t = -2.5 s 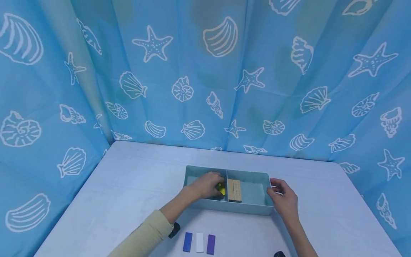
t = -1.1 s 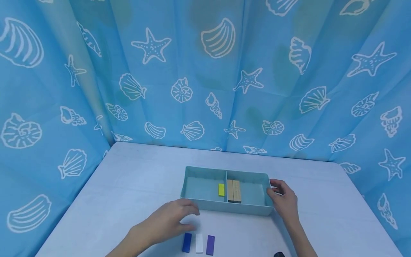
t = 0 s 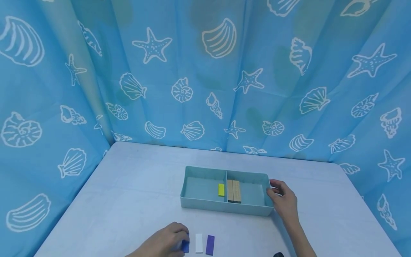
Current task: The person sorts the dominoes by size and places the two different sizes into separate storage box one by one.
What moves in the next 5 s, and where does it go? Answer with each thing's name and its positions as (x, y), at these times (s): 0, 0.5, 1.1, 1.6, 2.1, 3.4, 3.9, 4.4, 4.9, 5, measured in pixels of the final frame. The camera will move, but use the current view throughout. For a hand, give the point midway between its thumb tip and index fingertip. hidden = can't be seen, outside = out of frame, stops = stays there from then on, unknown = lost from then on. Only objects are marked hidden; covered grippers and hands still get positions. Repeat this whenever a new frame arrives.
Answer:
blue domino: (186, 245) (185, 244) (189, 236) (205, 206) (215, 187) stops
left hand: (192, 244) (190, 244) (194, 236) (209, 209) (218, 188) (220, 189) stops

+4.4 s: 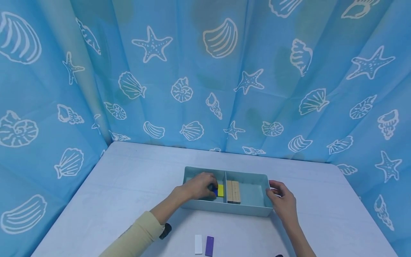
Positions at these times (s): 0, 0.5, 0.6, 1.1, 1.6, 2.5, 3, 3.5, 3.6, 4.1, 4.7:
white domino: (198, 244) (198, 244) (198, 244) (198, 244) (199, 245) (199, 248) (198, 247) (200, 241) (199, 239) (207, 217) (217, 189)
left hand: (220, 190) (221, 188) (222, 191) (213, 224) (206, 241) (205, 247) (206, 247) (204, 240) (204, 238) (211, 219) (220, 190)

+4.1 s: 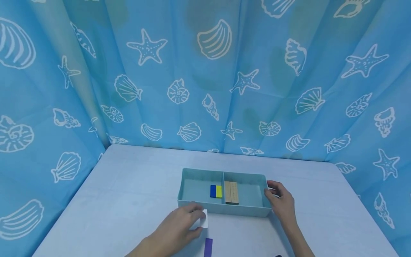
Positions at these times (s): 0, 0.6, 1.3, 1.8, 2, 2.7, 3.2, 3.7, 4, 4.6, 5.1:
white domino: (204, 218) (214, 190) (218, 189) stops
left hand: (208, 220) (218, 191) (222, 188) (223, 190) (223, 190) (223, 191) (224, 191) (225, 189) (221, 188) (215, 226) (215, 253)

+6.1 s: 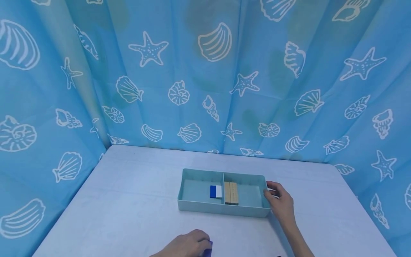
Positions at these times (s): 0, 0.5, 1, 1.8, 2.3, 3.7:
purple domino: (209, 249) (211, 249) (211, 224) (213, 190) stops
left hand: (215, 254) (216, 252) (214, 224) (215, 188) stops

